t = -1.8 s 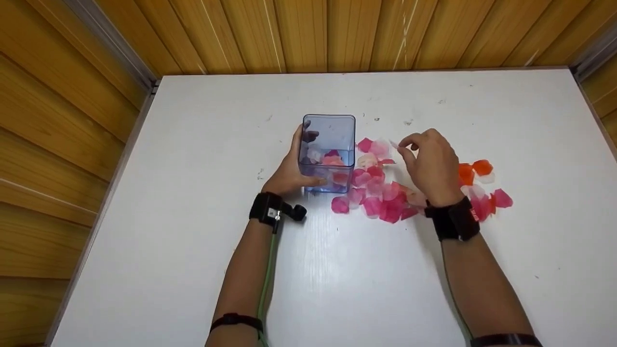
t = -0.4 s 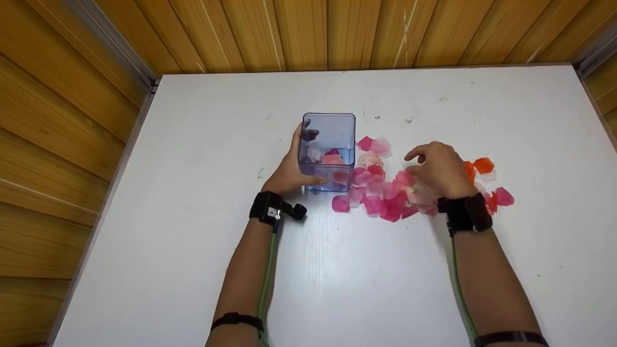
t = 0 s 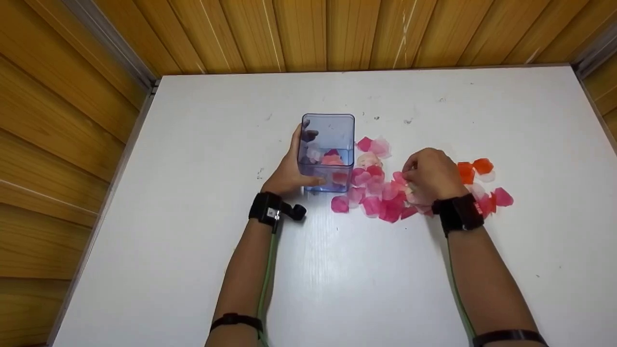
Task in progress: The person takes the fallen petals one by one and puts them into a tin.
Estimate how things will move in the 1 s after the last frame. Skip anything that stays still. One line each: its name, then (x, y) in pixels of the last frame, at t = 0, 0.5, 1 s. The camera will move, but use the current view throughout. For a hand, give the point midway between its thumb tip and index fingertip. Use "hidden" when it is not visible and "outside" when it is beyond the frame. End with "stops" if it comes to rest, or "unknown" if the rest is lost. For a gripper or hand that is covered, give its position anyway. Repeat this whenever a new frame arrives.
pink petal: (400, 177) (393, 150) (344, 150)
right hand: (408, 177) (402, 150) (355, 149)

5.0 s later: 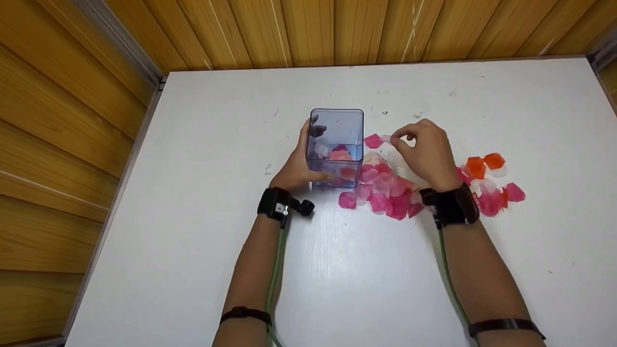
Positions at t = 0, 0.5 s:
translucent pale pink petal: (387, 139) (347, 146)
right hand: (396, 140) (363, 143)

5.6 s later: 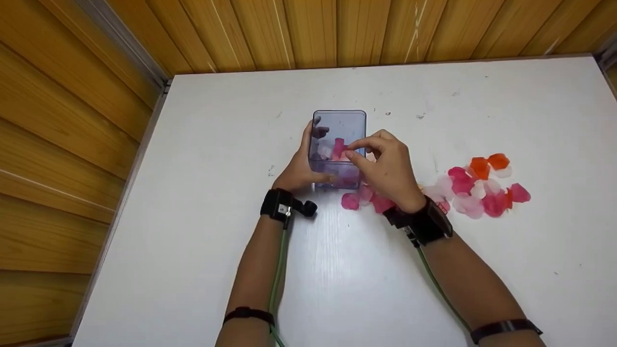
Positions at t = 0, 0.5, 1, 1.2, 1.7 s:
orange petal: (498, 161) (498, 161) (498, 161) (497, 160) (466, 142)

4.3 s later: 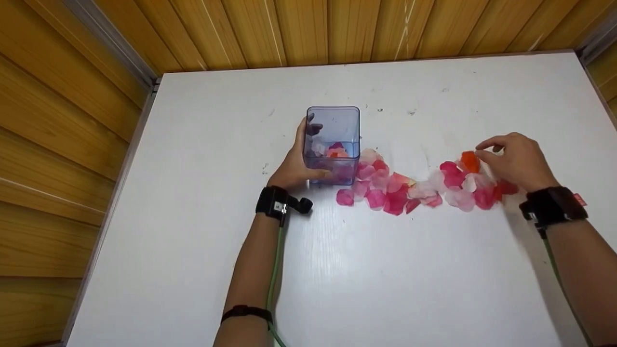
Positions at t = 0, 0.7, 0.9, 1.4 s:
orange petal: (469, 162) (468, 155) (465, 158) (428, 144)
right hand: (480, 154) (480, 157) (475, 160) (441, 148)

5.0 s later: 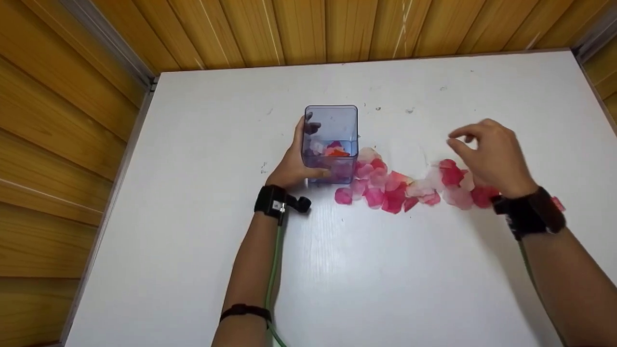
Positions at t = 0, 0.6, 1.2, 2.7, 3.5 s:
bright pink petal: hidden (504, 181) (431, 137) hidden hidden
red-orange petal: hidden (494, 192) (494, 192) (494, 192) (481, 156)
right hand: (464, 147) (508, 183) (440, 141) (500, 180) (492, 163)

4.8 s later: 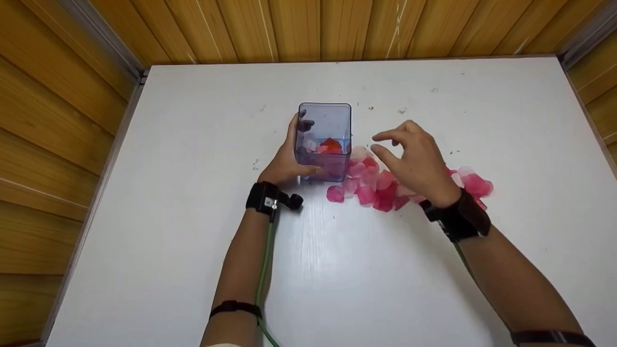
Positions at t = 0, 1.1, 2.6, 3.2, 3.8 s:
translucent whitish petal: hidden hidden hidden (465, 175) (403, 136)

